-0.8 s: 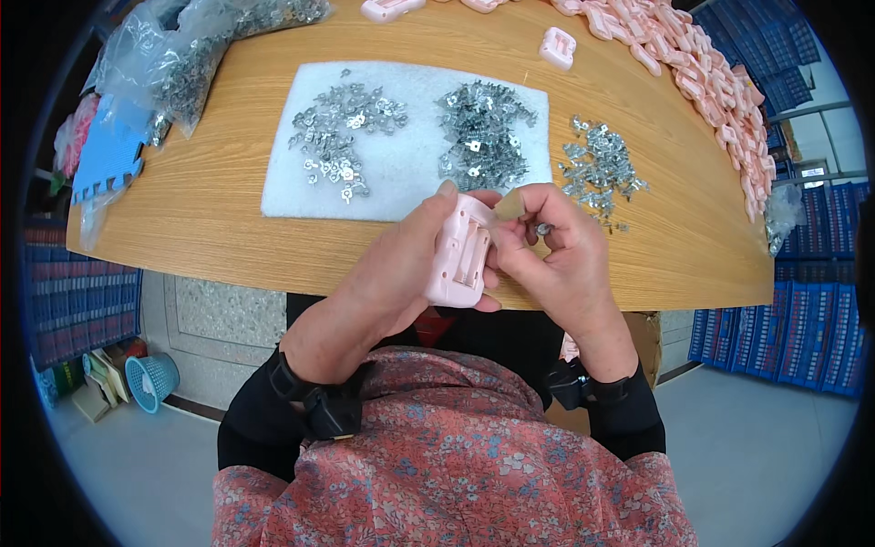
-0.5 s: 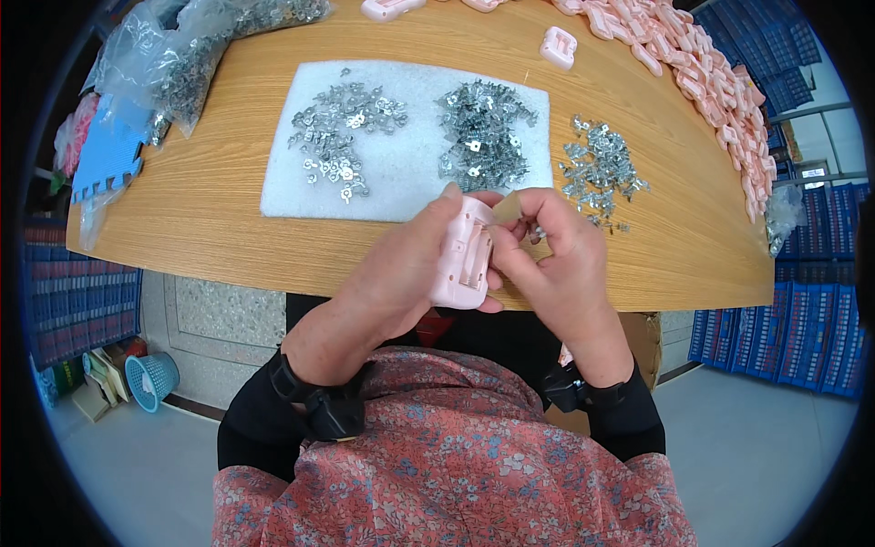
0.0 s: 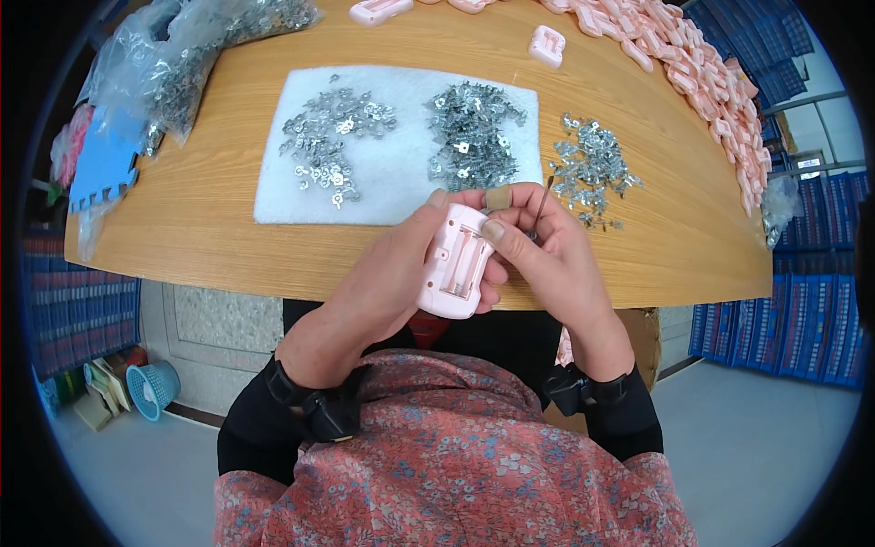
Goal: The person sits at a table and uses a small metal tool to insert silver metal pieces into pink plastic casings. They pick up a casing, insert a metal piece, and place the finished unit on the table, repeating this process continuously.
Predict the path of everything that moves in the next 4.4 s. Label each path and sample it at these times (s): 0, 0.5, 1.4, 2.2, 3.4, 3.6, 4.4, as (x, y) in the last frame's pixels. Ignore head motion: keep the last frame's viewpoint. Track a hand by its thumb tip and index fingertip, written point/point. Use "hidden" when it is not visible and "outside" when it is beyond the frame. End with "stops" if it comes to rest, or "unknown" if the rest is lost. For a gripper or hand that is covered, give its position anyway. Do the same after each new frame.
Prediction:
pink plastic casing: (457, 261) (469, 266) (429, 263) (407, 247) (423, 258) (426, 259) (433, 252)
small metal screwdriver tool: (539, 215) (536, 222) (533, 225) (667, 202) (560, 210) (565, 204) (539, 189)
left hand: (441, 196)/(488, 209) (473, 247)/(477, 213) (431, 221)/(477, 234) (393, 222)/(425, 206) (438, 240)/(456, 208) (442, 243)/(462, 213) (462, 236)/(471, 207)
right hand: (488, 227)/(490, 205) (493, 234)/(492, 211) (477, 239)/(478, 220) (645, 211)/(648, 206) (565, 212)/(569, 204) (559, 206)/(563, 197) (533, 193)/(536, 179)

